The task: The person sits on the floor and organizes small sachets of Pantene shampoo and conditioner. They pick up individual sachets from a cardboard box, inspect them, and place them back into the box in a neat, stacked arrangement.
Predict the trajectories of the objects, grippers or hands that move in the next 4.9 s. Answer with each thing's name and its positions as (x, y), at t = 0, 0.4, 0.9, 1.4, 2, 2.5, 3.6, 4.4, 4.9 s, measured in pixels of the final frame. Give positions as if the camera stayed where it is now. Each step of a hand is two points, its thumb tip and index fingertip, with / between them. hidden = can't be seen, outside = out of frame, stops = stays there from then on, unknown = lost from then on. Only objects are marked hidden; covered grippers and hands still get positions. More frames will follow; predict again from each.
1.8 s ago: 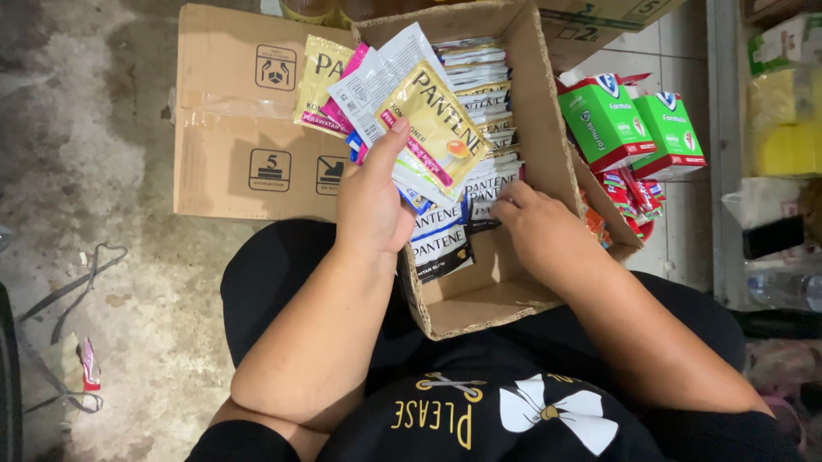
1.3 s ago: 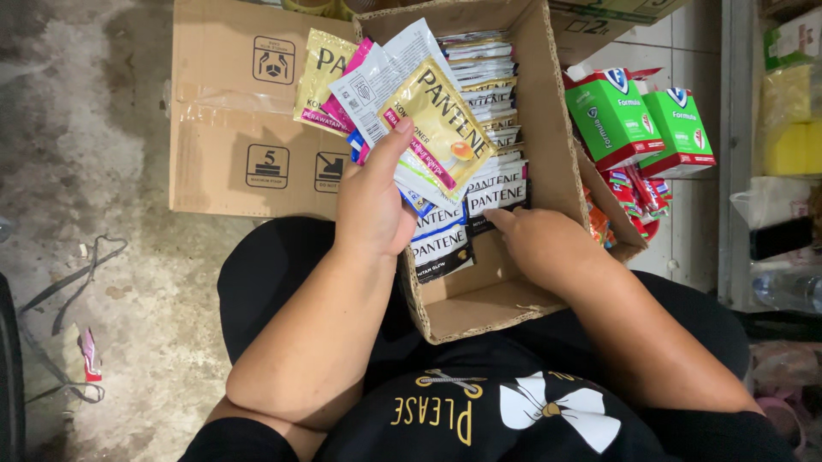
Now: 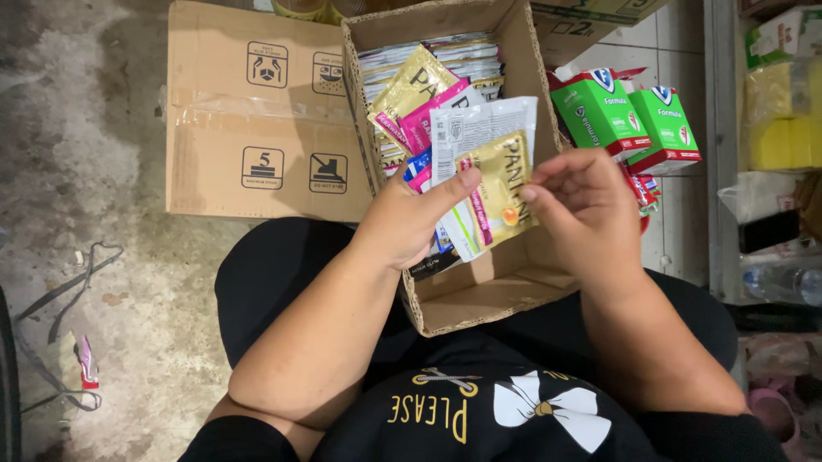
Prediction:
fanned bunch of assorted sachets: (430, 135) (367, 116) (376, 115) (371, 113) (371, 112) (373, 114) (386, 119) (376, 114) (378, 115)
gold Pantene conditioner sachet: (497, 190) (524, 184) (481, 211) (488, 206) (490, 198) (491, 199) (496, 208) hidden hidden
black and white Pantene sachet: (479, 130) (404, 91) (412, 93) (409, 92) (411, 92) (411, 95) (564, 168) (484, 216) (488, 217)
blue and white Dove sachet: hidden (467, 132) (473, 140) (471, 138) (471, 139) (471, 142) (481, 149) (465, 135) (466, 136)
green and white Pantene sachet: (462, 228) (434, 169) (440, 171) (439, 169) (440, 170) (441, 173) (450, 181) (442, 172) (442, 171)
pink and white Pantene sachet: hidden hidden hidden hidden hidden hidden (391, 142) (382, 126) (380, 127)
left hand: (468, 179)/(476, 146) (402, 130)/(407, 106) (408, 132)/(415, 108) (405, 131)/(413, 106) (407, 131)/(414, 107) (407, 133)/(416, 111) (429, 136)/(435, 97) (411, 127)/(416, 93) (411, 128)/(418, 95)
right hand: (528, 190)/(548, 168) (552, 187)/(571, 165) (499, 229)/(485, 219) (500, 251)/(479, 220) (496, 241)/(476, 207) (498, 242)/(478, 211) (602, 165)/(632, 134) (506, 229)/(489, 208) (511, 240)/(492, 212)

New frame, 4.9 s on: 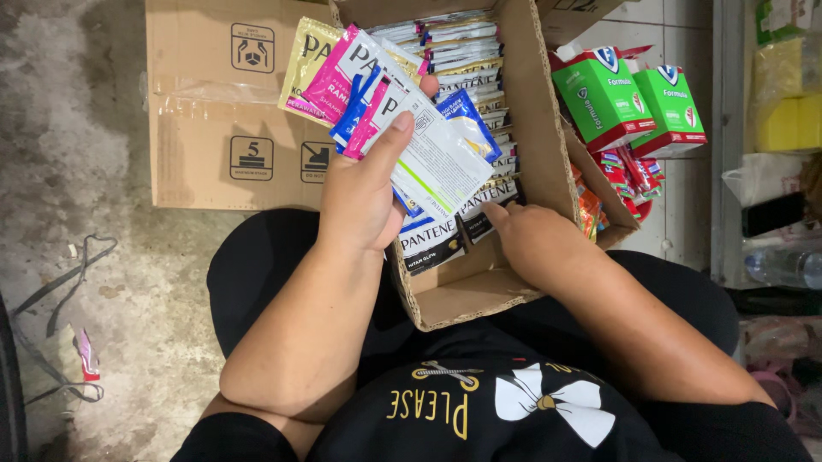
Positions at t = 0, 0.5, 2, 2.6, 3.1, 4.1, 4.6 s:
fanned bunch of assorted sachets: (372, 105) (374, 106) (398, 111) (381, 100) (365, 103) (370, 101) (380, 101)
blue and white Dove sachet: (466, 127) (467, 128) (484, 145) (512, 157) (498, 190) (486, 210) (490, 200)
green and white Pantene sachet: (441, 164) (442, 165) (454, 184) (444, 172) (429, 162) (433, 160) (438, 164)
pink and white Pantene sachet: (375, 118) (376, 119) (407, 128) (389, 124) (374, 117) (378, 117) (389, 118)
left hand: (407, 119)/(415, 83) (409, 117)/(414, 80) (436, 133)/(441, 91) (420, 122)/(426, 78) (399, 113)/(399, 69) (405, 116)/(411, 75) (414, 121)/(424, 83)
right hand: (513, 233)/(493, 204) (509, 224)/(492, 198) (509, 196)/(501, 174) (550, 170)/(557, 142) (548, 195)/(535, 182) (489, 264)/(465, 226) (492, 249)/(477, 215)

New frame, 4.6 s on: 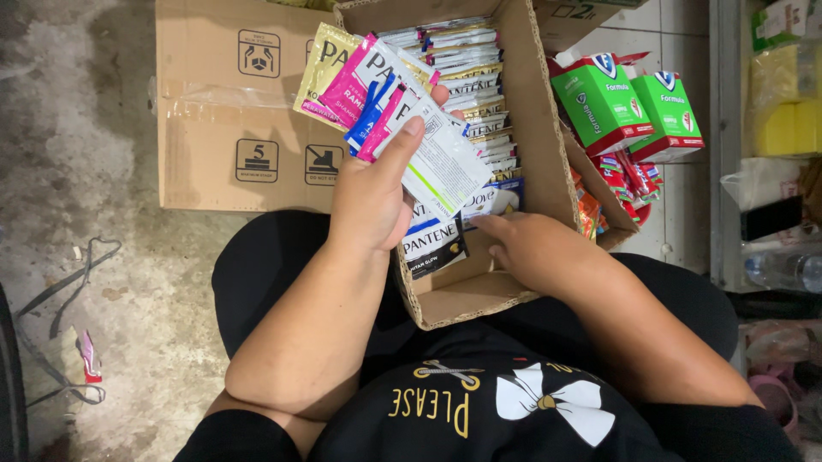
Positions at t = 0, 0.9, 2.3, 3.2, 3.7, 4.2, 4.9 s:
fanned bunch of assorted sachets: (383, 105) (398, 107) (386, 107) (391, 107) (413, 105) (391, 109) (393, 105)
green and white Pantene sachet: (441, 164) (526, 156) (488, 210) (474, 227) (474, 227) (474, 227) hidden
pink and white Pantene sachet: (392, 122) (444, 168) (433, 155) (440, 168) (466, 188) (489, 209) (489, 214)
blue and white Pantene sachet: hidden (400, 126) (387, 124) (393, 129) (425, 137) (426, 151) (429, 150)
left hand: (416, 124)/(426, 88) (429, 130)/(444, 96) (415, 122)/(427, 85) (430, 130)/(438, 96) (454, 144)/(464, 111) (420, 124)/(435, 91) (423, 126)/(438, 92)
right hand: (493, 251)/(478, 217) (554, 188)/(620, 122) (497, 242)/(486, 222) (501, 223)/(505, 207) (496, 205)/(502, 192) (524, 211)/(497, 207) (493, 235)/(490, 210)

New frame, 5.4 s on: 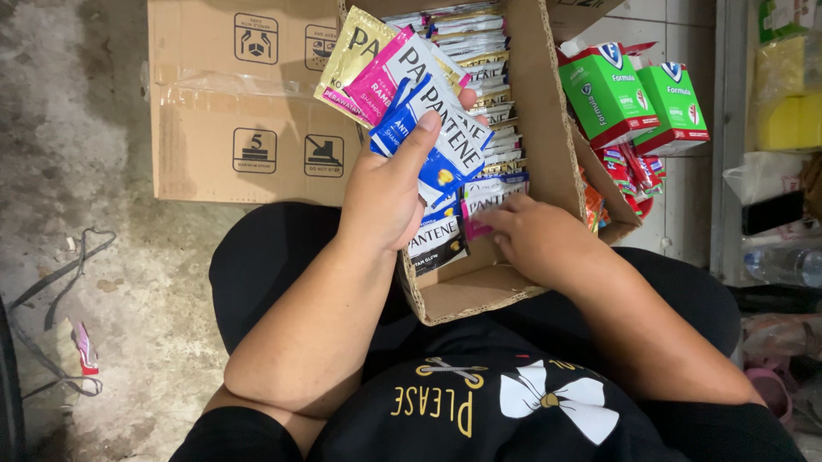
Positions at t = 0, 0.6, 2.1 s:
blue and white Pantene sachet: (434, 145) (442, 164) (491, 206)
right hand: (498, 240)/(477, 217) (496, 237)/(476, 211) (504, 226)/(495, 203)

